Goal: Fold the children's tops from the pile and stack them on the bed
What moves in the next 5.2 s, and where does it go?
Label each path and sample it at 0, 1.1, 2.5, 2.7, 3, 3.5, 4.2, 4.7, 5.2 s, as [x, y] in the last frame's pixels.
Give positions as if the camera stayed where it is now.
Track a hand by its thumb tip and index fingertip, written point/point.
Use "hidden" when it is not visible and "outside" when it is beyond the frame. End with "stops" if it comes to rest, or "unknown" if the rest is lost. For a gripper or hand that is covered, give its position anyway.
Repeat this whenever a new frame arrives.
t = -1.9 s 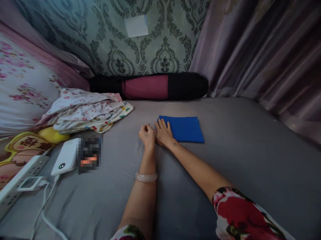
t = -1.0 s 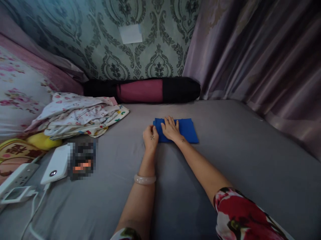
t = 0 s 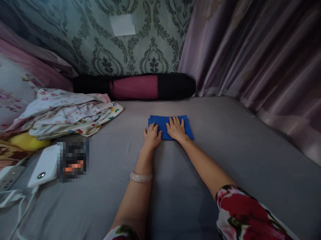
folded blue top: [170, 127] [170, 127] [171, 126] [173, 117] [175, 119] [174, 140] stops
right hand: [167, 124]/[170, 118] [178, 118]/[178, 119] [182, 115]/[181, 110] [187, 109]/[184, 105] [194, 116]/[187, 113] [196, 147]/[186, 146] [171, 133]/[168, 126] [169, 134]/[168, 126] [172, 130]/[176, 123]

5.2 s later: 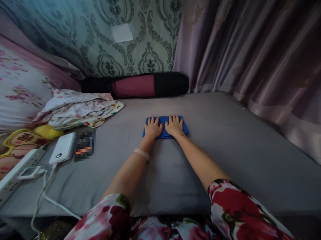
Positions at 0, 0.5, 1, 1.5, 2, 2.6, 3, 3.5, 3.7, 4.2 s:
left hand: [162, 124]/[158, 118] [158, 126]/[154, 119] [155, 127]/[152, 121] [159, 128]/[152, 123] [162, 133]/[153, 124] [162, 134]/[154, 124] [149, 127]/[148, 123] [141, 127]/[143, 125] [141, 127]/[144, 124] [137, 127]/[140, 124]
right hand: [167, 122]/[170, 116] [171, 123]/[176, 117] [177, 127]/[179, 120] [172, 120]/[175, 115] [171, 123]/[175, 117] unknown

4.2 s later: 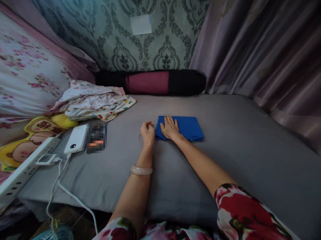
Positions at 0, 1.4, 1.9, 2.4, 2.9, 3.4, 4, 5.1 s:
left hand: [149, 126]/[152, 122] [147, 125]/[148, 122] [150, 125]/[152, 122] [163, 130]/[166, 124] [165, 130]/[166, 125] [169, 131]/[168, 125] [169, 132]/[172, 127] unknown
right hand: [161, 123]/[165, 117] [154, 127]/[157, 120] [157, 124]/[159, 118] [166, 122]/[168, 116] [171, 122]/[173, 115] [173, 123]/[176, 117] [179, 124]/[181, 117] [184, 124]/[188, 119]

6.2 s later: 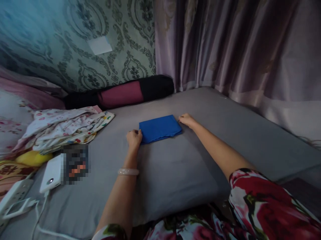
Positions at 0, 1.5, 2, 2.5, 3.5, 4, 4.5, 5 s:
folded blue top: [160, 129] [160, 127] [191, 122] [229, 124] [224, 126] [223, 126] [230, 122] [230, 122]
left hand: [140, 130]/[138, 131] [147, 121]/[145, 123] [184, 115]/[183, 117] [224, 118]/[222, 120] [225, 124]/[216, 115] [226, 133]/[221, 125] [191, 136]/[190, 131] [187, 140]/[186, 136]
right hand: [178, 118]/[178, 121] [176, 116]/[177, 115] [212, 110]/[213, 112] [258, 107]/[257, 110] [245, 112]/[247, 111] [242, 114]/[246, 112] [218, 117]/[217, 113] [218, 119]/[216, 115]

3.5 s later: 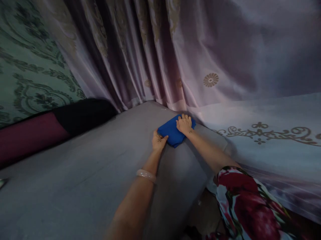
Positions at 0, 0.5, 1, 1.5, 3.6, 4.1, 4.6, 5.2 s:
folded blue top: [175, 130] [174, 131] [152, 146] stops
left hand: [167, 136]/[159, 129] [170, 144]/[164, 137] [138, 162]/[137, 156] [132, 172]/[133, 164] unknown
right hand: [178, 120]/[180, 118] [177, 122]/[180, 118] [159, 131]/[160, 126] [160, 132]/[159, 128] [132, 179]/[128, 167] [131, 180]/[128, 167] [128, 179]/[127, 167] [92, 182]/[88, 176]

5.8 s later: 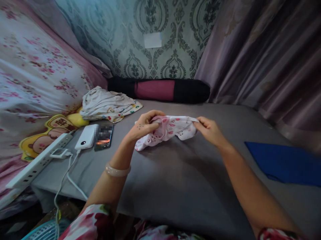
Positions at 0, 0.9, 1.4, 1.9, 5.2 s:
white and pink patterned baby top: [165, 130] [173, 141] [174, 140] [183, 139] [190, 125]
left hand: [162, 124]/[166, 116] [181, 133]/[181, 137] [173, 138]/[170, 143] [171, 137]/[170, 133] [178, 87]/[173, 91]
right hand: [192, 122]/[190, 126] [184, 135]/[182, 133] [186, 128]/[188, 132] [194, 125]/[195, 130] [237, 91]/[231, 95]

